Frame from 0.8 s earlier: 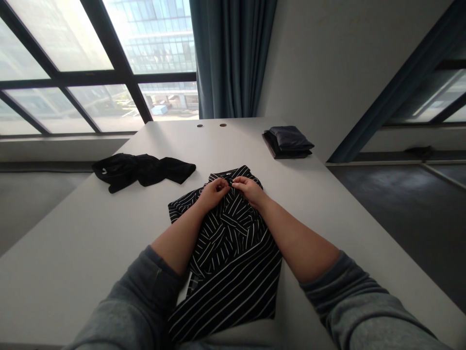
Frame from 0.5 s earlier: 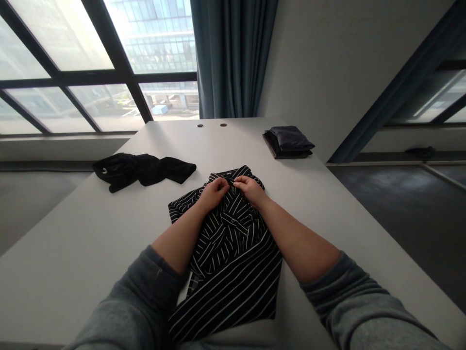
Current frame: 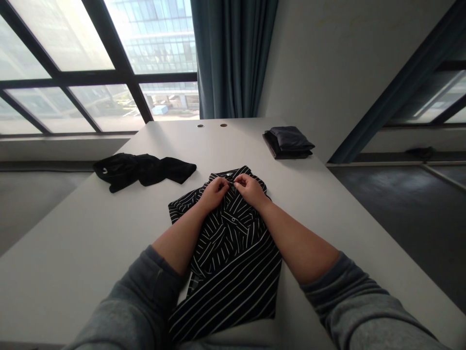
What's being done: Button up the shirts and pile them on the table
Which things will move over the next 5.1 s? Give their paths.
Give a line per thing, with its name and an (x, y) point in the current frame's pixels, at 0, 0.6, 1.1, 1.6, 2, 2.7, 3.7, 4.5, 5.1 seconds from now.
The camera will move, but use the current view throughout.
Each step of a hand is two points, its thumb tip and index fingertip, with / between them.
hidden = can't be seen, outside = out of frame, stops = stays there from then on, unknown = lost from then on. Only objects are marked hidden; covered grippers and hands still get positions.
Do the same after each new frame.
right hand: (235, 184)/(233, 182) (235, 187)/(231, 187) (231, 190)/(231, 191) (232, 190)/(231, 190) (234, 190)/(233, 190) (234, 188)/(233, 189) (235, 187)/(233, 188) (237, 183)/(237, 180) (234, 193)/(231, 191)

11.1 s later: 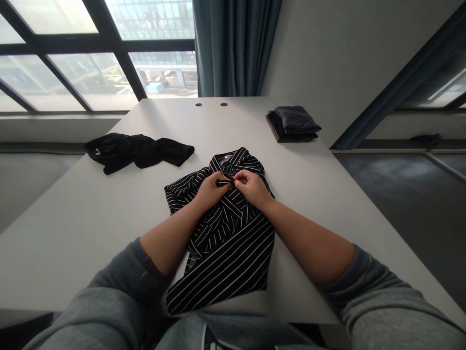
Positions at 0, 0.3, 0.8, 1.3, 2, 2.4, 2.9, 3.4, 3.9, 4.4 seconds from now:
black shirt with white stripes: (224, 222) (224, 221) (224, 220) (225, 219) (222, 217) (225, 212) stops
left hand: (230, 184)/(228, 184) (227, 181)/(222, 181) (214, 175)/(218, 176) (238, 195)/(244, 189) (234, 182)/(228, 185) (228, 176)/(226, 178) (236, 183)/(234, 183) (234, 182)/(233, 183) stops
right hand: (234, 182)/(234, 180) (236, 180)/(237, 178) (249, 170)/(248, 168) (251, 170)/(242, 173) (246, 197)/(242, 193) (269, 202)/(266, 205) (238, 183)/(237, 182) stops

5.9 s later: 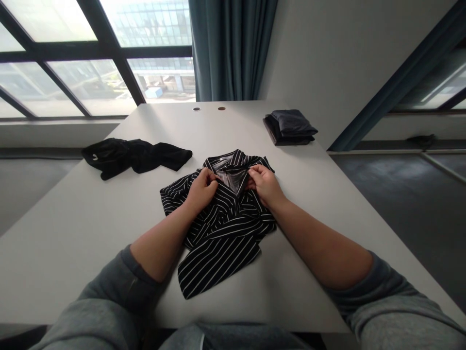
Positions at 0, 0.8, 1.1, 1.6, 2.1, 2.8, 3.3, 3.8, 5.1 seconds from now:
black shirt with white stripes: (223, 213) (222, 214) (222, 214) (222, 214) (223, 213) (224, 209) (222, 206) (224, 213) (214, 199)
left hand: (216, 183)/(219, 179) (237, 196)/(233, 191) (231, 192)/(231, 187) (232, 190)/(227, 189) (229, 188)/(226, 189) (215, 182)/(217, 180) (195, 172)/(199, 169) (199, 177)/(203, 177) (161, 191)/(167, 181)
right hand: (245, 168)/(248, 173) (232, 185)/(239, 189) (233, 185)/(237, 188) (230, 191)/(231, 191) (232, 188)/(232, 190) (239, 177)/(242, 181) (230, 215)/(226, 216) (243, 232)/(250, 234) (280, 191)/(278, 183)

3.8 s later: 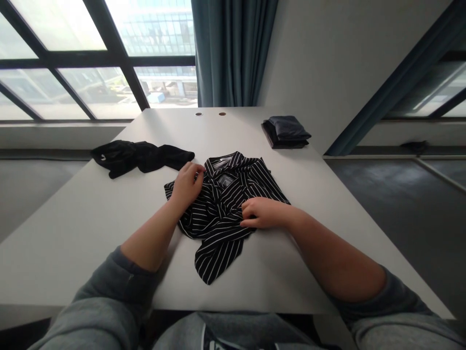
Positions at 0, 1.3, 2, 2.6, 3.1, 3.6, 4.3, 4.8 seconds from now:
black shirt with white stripes: (224, 206) (215, 196) (210, 198) (207, 193) (205, 205) (181, 182) (131, 152) (128, 154)
left hand: (202, 176)/(205, 176) (166, 189)/(171, 180) (195, 198)/(192, 196) (169, 183)/(160, 176) (200, 189)/(183, 169) (165, 150)/(161, 138) (156, 169)/(148, 162) (169, 174)/(164, 163)
right hand: (241, 227)/(248, 228) (276, 190)/(275, 183) (267, 197)/(262, 194) (259, 196)/(258, 184) (218, 176)/(212, 173) (236, 165)/(226, 168) (237, 164)/(235, 164) (275, 142)/(282, 136)

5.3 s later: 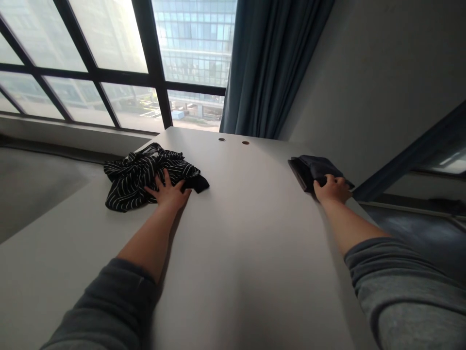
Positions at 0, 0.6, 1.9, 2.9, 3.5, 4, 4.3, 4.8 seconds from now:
black shirt with white stripes: (144, 177) (150, 162) (149, 168) stops
dark grey shirt: (323, 170) (329, 162) (284, 292) (254, 273) (224, 287) (220, 278) (222, 284) (226, 290)
plain black shirt: (194, 184) (192, 172) (194, 180) stops
left hand: (192, 189)/(186, 183) (183, 169)/(181, 167) (209, 241)/(212, 243) (151, 215)/(145, 211) (267, 273)/(256, 273) (282, 276)/(285, 263) (280, 272)/(282, 270) (283, 277)/(286, 283)
right hand: (316, 182)/(325, 177) (338, 168)/(345, 166) (335, 280)/(329, 286) (358, 277)/(351, 268) (315, 312)/(307, 318) (293, 279)/(290, 267) (297, 288)/(292, 275) (295, 284)/(292, 276)

